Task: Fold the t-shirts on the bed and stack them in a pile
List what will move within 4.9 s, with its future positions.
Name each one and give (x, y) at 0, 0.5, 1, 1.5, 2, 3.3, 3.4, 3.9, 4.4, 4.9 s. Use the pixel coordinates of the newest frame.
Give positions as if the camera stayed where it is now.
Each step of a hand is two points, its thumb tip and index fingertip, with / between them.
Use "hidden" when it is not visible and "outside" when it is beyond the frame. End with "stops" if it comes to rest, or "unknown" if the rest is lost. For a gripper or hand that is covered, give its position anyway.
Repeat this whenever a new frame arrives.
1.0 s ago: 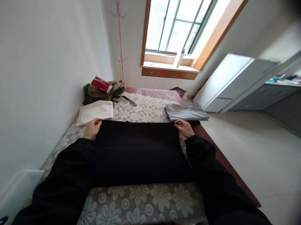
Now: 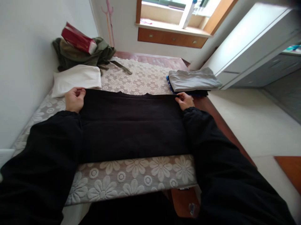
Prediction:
black t-shirt: (133, 126) (134, 124) (135, 123) (133, 128) (132, 126) (132, 127) (131, 130) (135, 114) stops
left hand: (86, 91)/(85, 90) (92, 95)/(87, 89) (94, 96)/(85, 92) (136, 141)/(137, 123) (127, 149)/(130, 129) (54, 164)/(64, 155) (46, 162)/(52, 154) (74, 95)/(78, 95) (133, 115)/(134, 104) (134, 116)/(134, 104)
right hand: (175, 99)/(176, 97) (175, 100)/(178, 95) (175, 102)/(172, 101) (144, 136)/(140, 119) (147, 145)/(142, 127) (200, 144)/(195, 144) (205, 141)/(200, 141) (181, 99)/(182, 100) (135, 116)/(132, 105) (136, 116)/(134, 104)

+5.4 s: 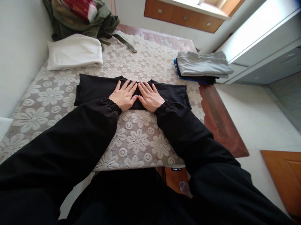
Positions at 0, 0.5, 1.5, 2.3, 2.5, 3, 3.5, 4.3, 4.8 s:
left hand: (137, 96)/(138, 84) (137, 96)/(138, 84) (137, 97)/(139, 84) (138, 96)/(138, 84) (138, 96)/(138, 84) (138, 96)/(138, 84) (125, 93)/(123, 81) (100, 89)/(93, 77) (90, 88)/(76, 84)
right hand: (138, 97)/(137, 85) (138, 97)/(138, 85) (139, 97)/(138, 85) (139, 97)/(138, 85) (139, 97)/(138, 85) (139, 97)/(138, 84) (149, 94)/(147, 84) (171, 94)/(171, 85) (171, 94)/(171, 85)

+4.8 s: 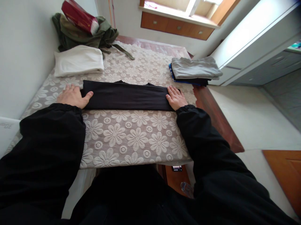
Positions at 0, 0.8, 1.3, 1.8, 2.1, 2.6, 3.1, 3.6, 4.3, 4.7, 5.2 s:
black t-shirt: (132, 96) (131, 96) (132, 97) (126, 96) (146, 77) (153, 96) (153, 97) (152, 99) stops
right hand: (167, 95)/(167, 87) (167, 95)/(166, 87) (169, 94)/(168, 87) (172, 81)/(159, 85) (179, 76)/(157, 82) (167, 90)/(169, 86) (168, 95)/(170, 90) (169, 96)/(172, 90) (169, 97)/(175, 100) (170, 98)/(171, 97) (172, 95)/(177, 91)

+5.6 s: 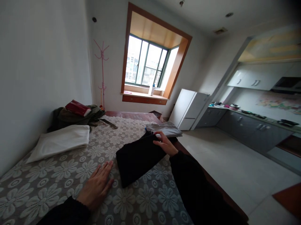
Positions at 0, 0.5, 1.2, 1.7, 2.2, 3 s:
black t-shirt: (139, 157) (158, 117) (159, 122) hidden hidden (164, 129)
right hand: (153, 142)/(154, 135) (168, 106)/(170, 103) (167, 110)/(166, 104) unknown

